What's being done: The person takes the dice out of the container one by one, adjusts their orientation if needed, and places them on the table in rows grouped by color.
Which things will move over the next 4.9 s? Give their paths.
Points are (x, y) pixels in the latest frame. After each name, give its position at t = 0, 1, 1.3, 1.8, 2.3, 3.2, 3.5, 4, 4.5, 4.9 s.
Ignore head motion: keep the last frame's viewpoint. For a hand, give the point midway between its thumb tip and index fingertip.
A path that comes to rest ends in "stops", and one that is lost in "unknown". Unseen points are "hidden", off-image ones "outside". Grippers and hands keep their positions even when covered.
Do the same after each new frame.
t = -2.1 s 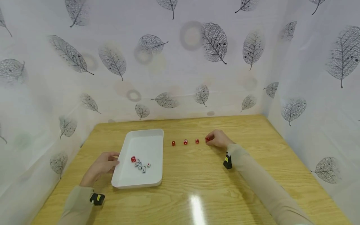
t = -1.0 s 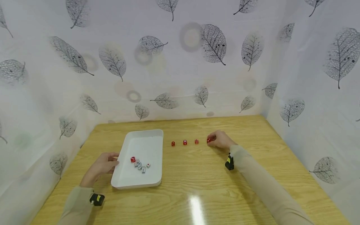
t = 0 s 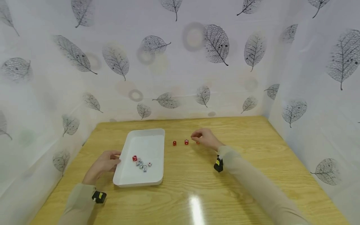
red die: (134, 158) (134, 158) (134, 158) (134, 158) (134, 158) (134, 156) (135, 152) (135, 149) (141, 145) (149, 144)
right hand: (191, 138) (158, 139) (146, 141) (135, 148) (132, 153) (134, 158) (135, 154) (134, 152) (139, 148) (146, 146)

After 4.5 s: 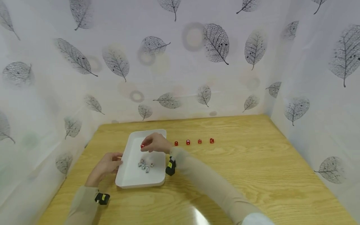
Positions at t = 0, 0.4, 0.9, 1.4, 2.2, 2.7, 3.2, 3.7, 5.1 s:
red die: (142, 146) (150, 145) (169, 141) (179, 141) (196, 138) (213, 135) (221, 139) stops
right hand: (140, 149) (148, 147) (168, 143) (178, 143) (194, 139) (211, 137) (219, 140) (221, 141) (180, 140)

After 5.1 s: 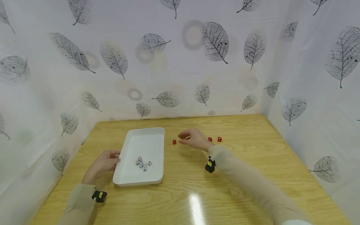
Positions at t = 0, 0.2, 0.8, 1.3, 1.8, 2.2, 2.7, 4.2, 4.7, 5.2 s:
small white die: (150, 163) (150, 163) (150, 163) (150, 163) (149, 163) (149, 163) (152, 150) (171, 153) stops
right hand: (178, 139) (169, 143) (151, 154) (148, 162) (148, 165) (148, 165) (150, 153) (169, 156) (169, 157) (169, 153)

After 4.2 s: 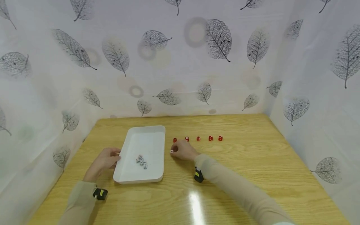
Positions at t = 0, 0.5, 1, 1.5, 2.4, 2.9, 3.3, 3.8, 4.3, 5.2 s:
small white die: (145, 165) (145, 165) (145, 165) (145, 165) (145, 165) (145, 165) (145, 163) (146, 161) (149, 151) (179, 147)
right hand: (170, 154) (169, 155) (170, 152) (160, 147) (147, 163) (145, 170) (143, 169) (144, 164) (146, 153) (175, 149)

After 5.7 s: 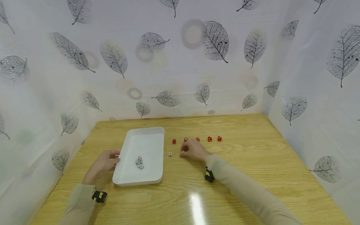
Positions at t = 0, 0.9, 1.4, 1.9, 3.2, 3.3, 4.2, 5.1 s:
small white die: (141, 166) (141, 166) (141, 166) (141, 166) (141, 166) (141, 165) (151, 153) (174, 144)
right hand: (180, 155) (178, 151) (172, 148) (155, 150) (140, 169) (140, 168) (149, 156) (173, 147)

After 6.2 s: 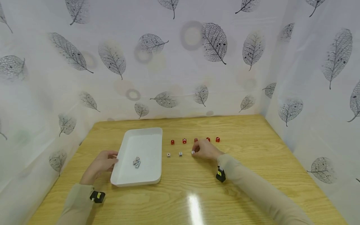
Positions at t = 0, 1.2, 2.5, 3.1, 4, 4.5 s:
small white die: (138, 162) (138, 162) (138, 162) (138, 163) (142, 159) (150, 151)
right hand: (191, 155) (177, 146) (140, 159) (137, 165) (141, 160) (149, 153)

